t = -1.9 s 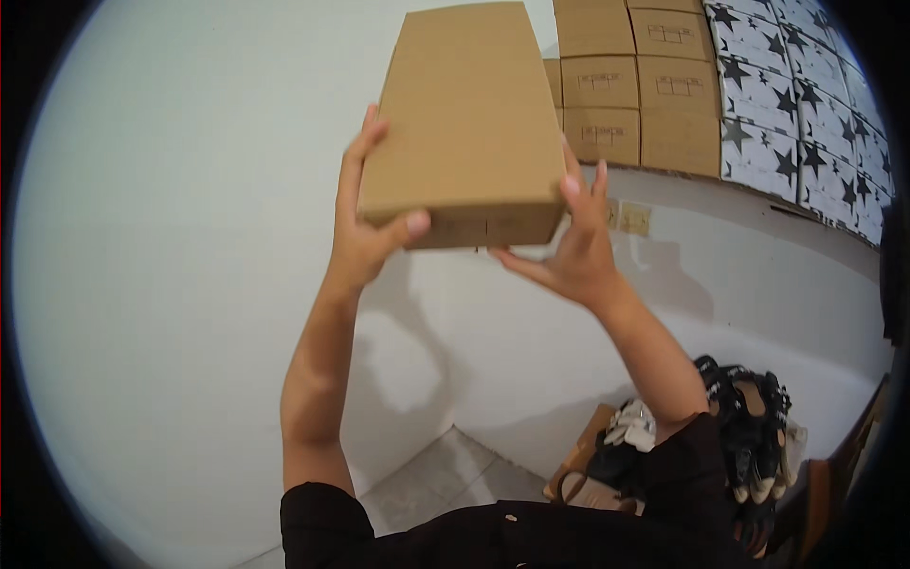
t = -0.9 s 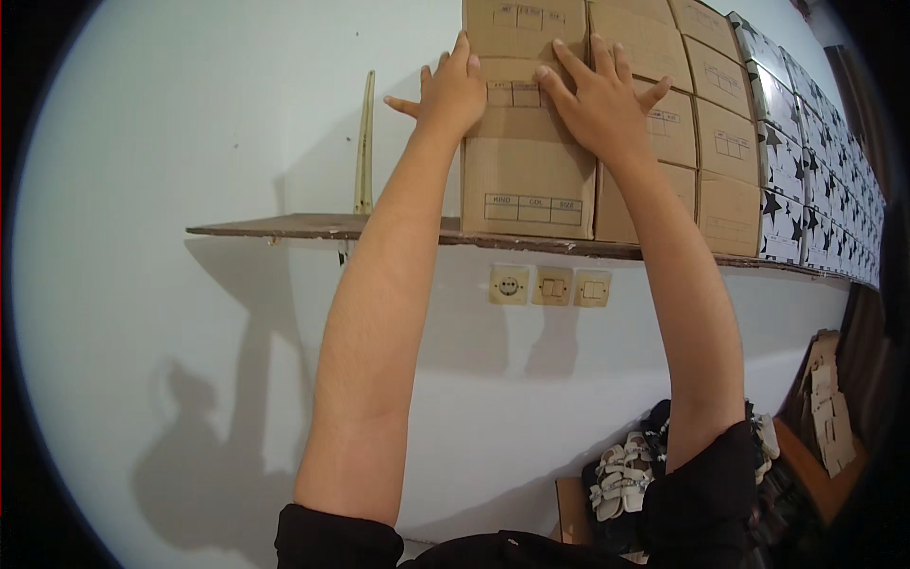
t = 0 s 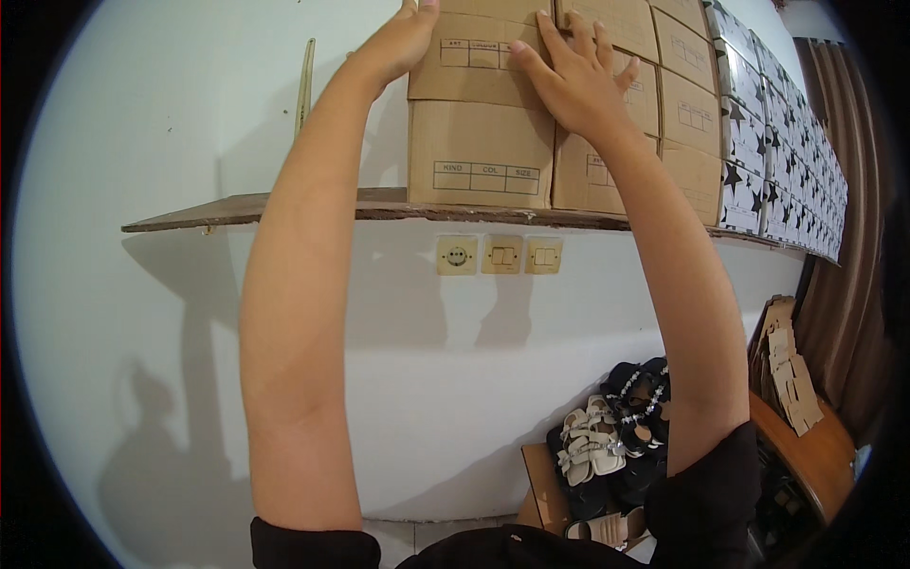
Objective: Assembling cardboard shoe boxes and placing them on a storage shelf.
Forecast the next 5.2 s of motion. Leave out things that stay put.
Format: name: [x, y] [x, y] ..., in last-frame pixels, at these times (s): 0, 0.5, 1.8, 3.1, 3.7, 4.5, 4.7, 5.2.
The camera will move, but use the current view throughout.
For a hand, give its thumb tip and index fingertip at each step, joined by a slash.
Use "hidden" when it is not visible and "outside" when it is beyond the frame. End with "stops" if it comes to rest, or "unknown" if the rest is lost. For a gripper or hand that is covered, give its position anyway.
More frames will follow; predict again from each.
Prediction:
closed brown cardboard shoe box: [486, 7] [561, 4] hidden hidden hidden hidden hidden hidden
foldable brown cardboard shoe box: [799, 388] [799, 388] [799, 388] [811, 398] [813, 401] [834, 453] [835, 450] [845, 441]
left hand: [431, 5]/[431, 11] [566, 327]/[598, 235] [780, 471]/[783, 465] [784, 450]/[786, 446] [791, 453]/[793, 445] [785, 461]/[789, 442] [789, 459]/[793, 442] [799, 464]/[813, 447]
right hand: [516, 54]/[548, 19] [717, 287]/[740, 220] [791, 489]/[795, 484] [807, 480]/[811, 474] [810, 477]/[814, 474] unknown

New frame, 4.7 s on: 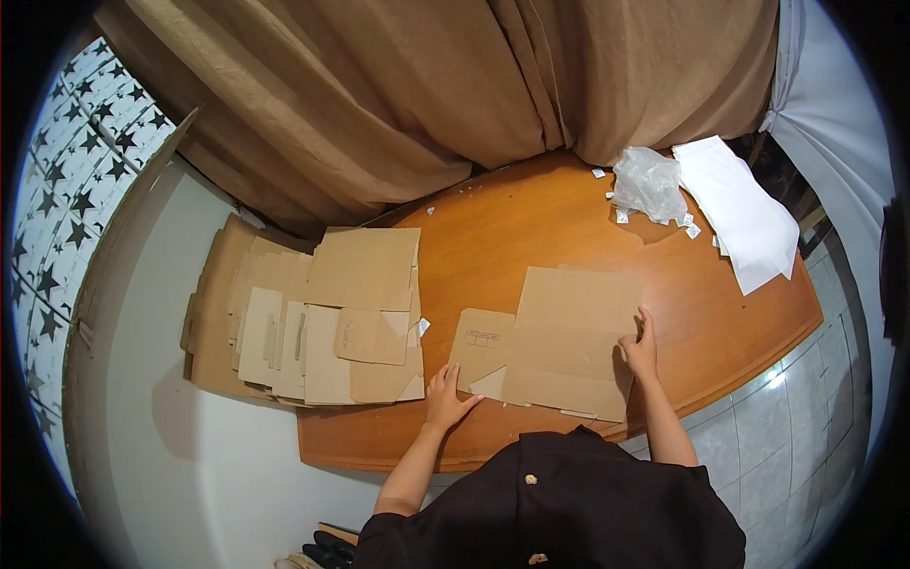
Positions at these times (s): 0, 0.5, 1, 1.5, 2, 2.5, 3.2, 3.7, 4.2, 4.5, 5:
foldable brown cardboard shoe box: [557, 341] [566, 326] [541, 340] [545, 317] [573, 346] [590, 353] [548, 362] [535, 327] [537, 327] [543, 321] [547, 342]
left hand: [482, 398]/[455, 366] [506, 399]/[496, 351] [451, 349]/[462, 327] [476, 350]/[476, 335] [506, 369]/[512, 353] [494, 357]/[515, 352] [447, 329]/[467, 305] [419, 307]/[449, 292] [448, 328]/[475, 318] [455, 336]/[481, 329] [465, 337]/[485, 329]
right hand: [623, 339]/[642, 309] [635, 305]/[647, 287] [634, 290]/[636, 270] [638, 275]/[620, 264] [638, 259]/[615, 266] [655, 310]/[637, 313] [640, 302]/[626, 295] [623, 267]/[612, 274] [621, 312]/[624, 313] [626, 311]/[620, 311] [635, 336]/[632, 339]

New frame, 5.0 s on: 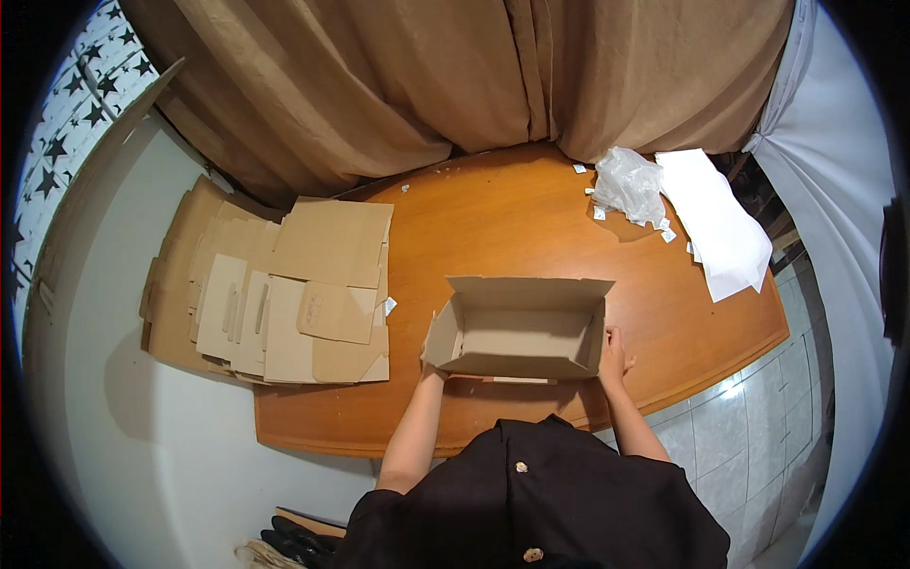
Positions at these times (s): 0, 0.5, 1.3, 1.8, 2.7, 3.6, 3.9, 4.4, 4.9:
foldable brown cardboard shoe box: [520, 330] [522, 334] [523, 343] [522, 321] [521, 336] [523, 344] [519, 349] [515, 356] [513, 356]
left hand: [429, 320]/[450, 314] [431, 314]/[455, 319] [417, 298]/[436, 292] [416, 294]/[436, 291] [440, 321]/[436, 332] [513, 348]/[496, 297] [484, 382]/[474, 361] [497, 388]/[493, 365] [488, 385]/[484, 353]
right hand: [603, 331]/[600, 334] [600, 339]/[595, 335] [620, 310]/[601, 292] [630, 315]/[606, 288] [600, 290]/[585, 291] [607, 355]/[642, 302] [623, 347]/[650, 302] [580, 347]/[597, 305] [577, 351]/[593, 302]

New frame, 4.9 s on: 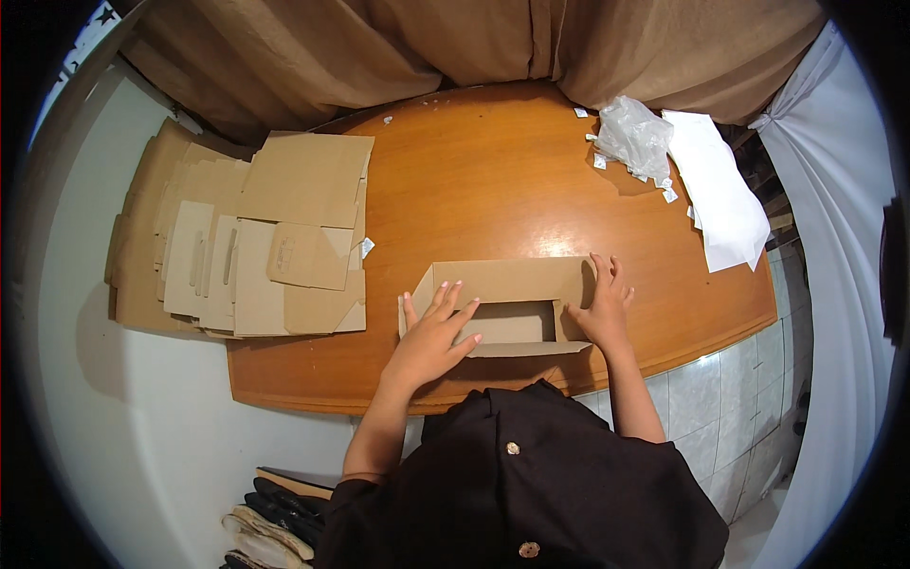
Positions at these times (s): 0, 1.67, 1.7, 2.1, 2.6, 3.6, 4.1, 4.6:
foldable brown cardboard shoe box: [506, 309] [511, 297] [512, 298] [466, 256] [535, 271] [513, 279] [512, 278] [506, 272]
left hand: [478, 340]/[475, 303] [440, 310]/[420, 291] [428, 308]/[417, 295] [430, 301]/[378, 253] [536, 369]/[544, 298] [484, 229]/[485, 211] [437, 324]/[429, 296] [448, 323]/[438, 294]
right hand: [573, 307]/[594, 257] [571, 310]/[591, 275] [573, 309]/[591, 275] [538, 298]/[550, 264] [615, 290]/[615, 258] [594, 307]/[613, 278] [478, 308]/[463, 287] [488, 297]/[472, 281]

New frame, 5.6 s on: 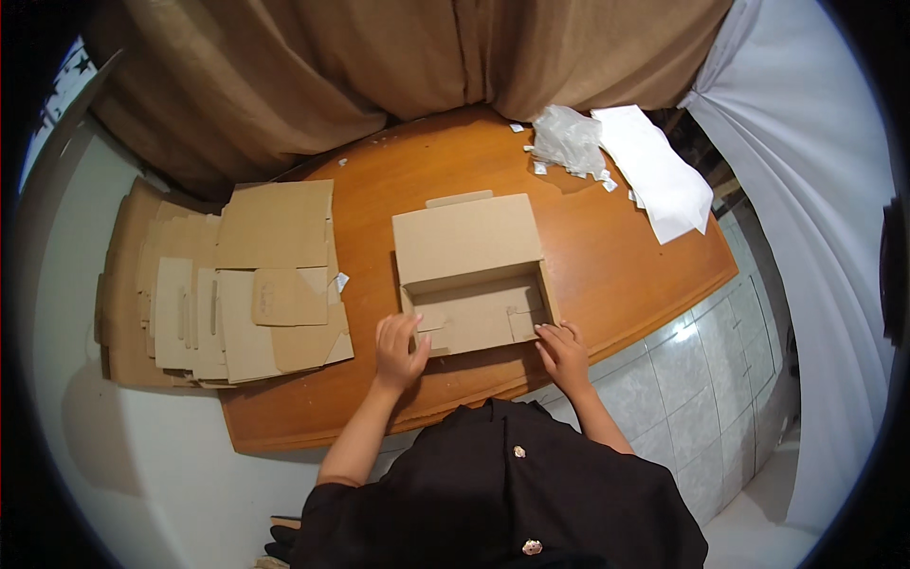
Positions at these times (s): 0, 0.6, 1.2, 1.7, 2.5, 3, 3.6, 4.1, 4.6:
foldable brown cardboard shoe box: [472, 280] [479, 268] [536, 232] [538, 231] [547, 227] stops
white tissue paper sheet: [655, 174] [655, 174] [655, 174] [655, 174] [647, 253] [651, 260] [703, 277] [600, 181] [556, 246]
left hand: [430, 339]/[418, 315] [442, 350]/[440, 342] [512, 306]/[511, 300] [532, 303]/[526, 284] [636, 343]/[660, 306] [656, 327]/[661, 316] [707, 256]/[712, 247] [606, 112]/[590, 107] [502, 152]/[491, 150]
right hand: [540, 346]/[538, 332] [553, 335]/[555, 321] [614, 284]/[614, 272] [645, 264]/[651, 246] [658, 334]/[653, 328] [703, 314]/[706, 306] [708, 301]/[721, 269] [669, 257]/[660, 262] [619, 269]/[623, 274]

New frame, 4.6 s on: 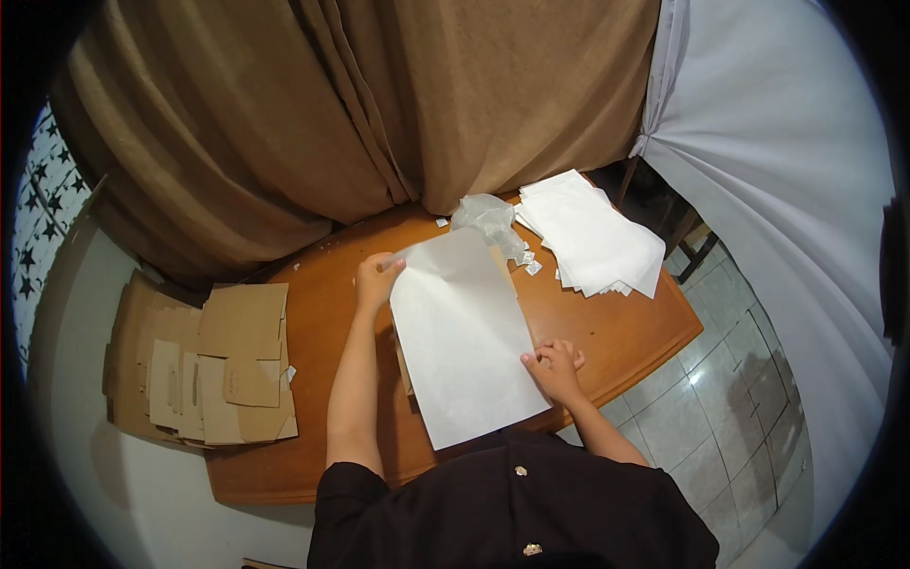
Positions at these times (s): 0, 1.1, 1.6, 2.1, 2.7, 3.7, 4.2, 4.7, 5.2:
foldable brown cardboard shoe box: [405, 373] [405, 373] [405, 373] [447, 295] [463, 324] [469, 338] [471, 349] [473, 350] [467, 360]
white tissue paper sheet: [462, 341] [467, 351] [468, 359] [468, 350] [480, 355] [466, 354] hidden hidden hidden
small white silica gel packet: [533, 267] [533, 267] [533, 267] [539, 271] [509, 305] [470, 349] hidden hidden hidden
left hand: [400, 260]/[394, 257] [495, 369]/[510, 352] [492, 373]/[505, 362] [466, 393]/[464, 390] [457, 347]/[455, 344] [438, 402]/[424, 378] [446, 384]/[394, 353] [448, 395]/[420, 373] [416, 395]/[414, 382]
right hand: [523, 362]/[533, 365] [531, 361]/[535, 362] [546, 305]/[548, 302] [539, 276]/[549, 267] [514, 308]/[518, 306] [519, 287]/[533, 263] [505, 366]/[546, 324] [518, 380]/[538, 357] [540, 369]/[541, 361]

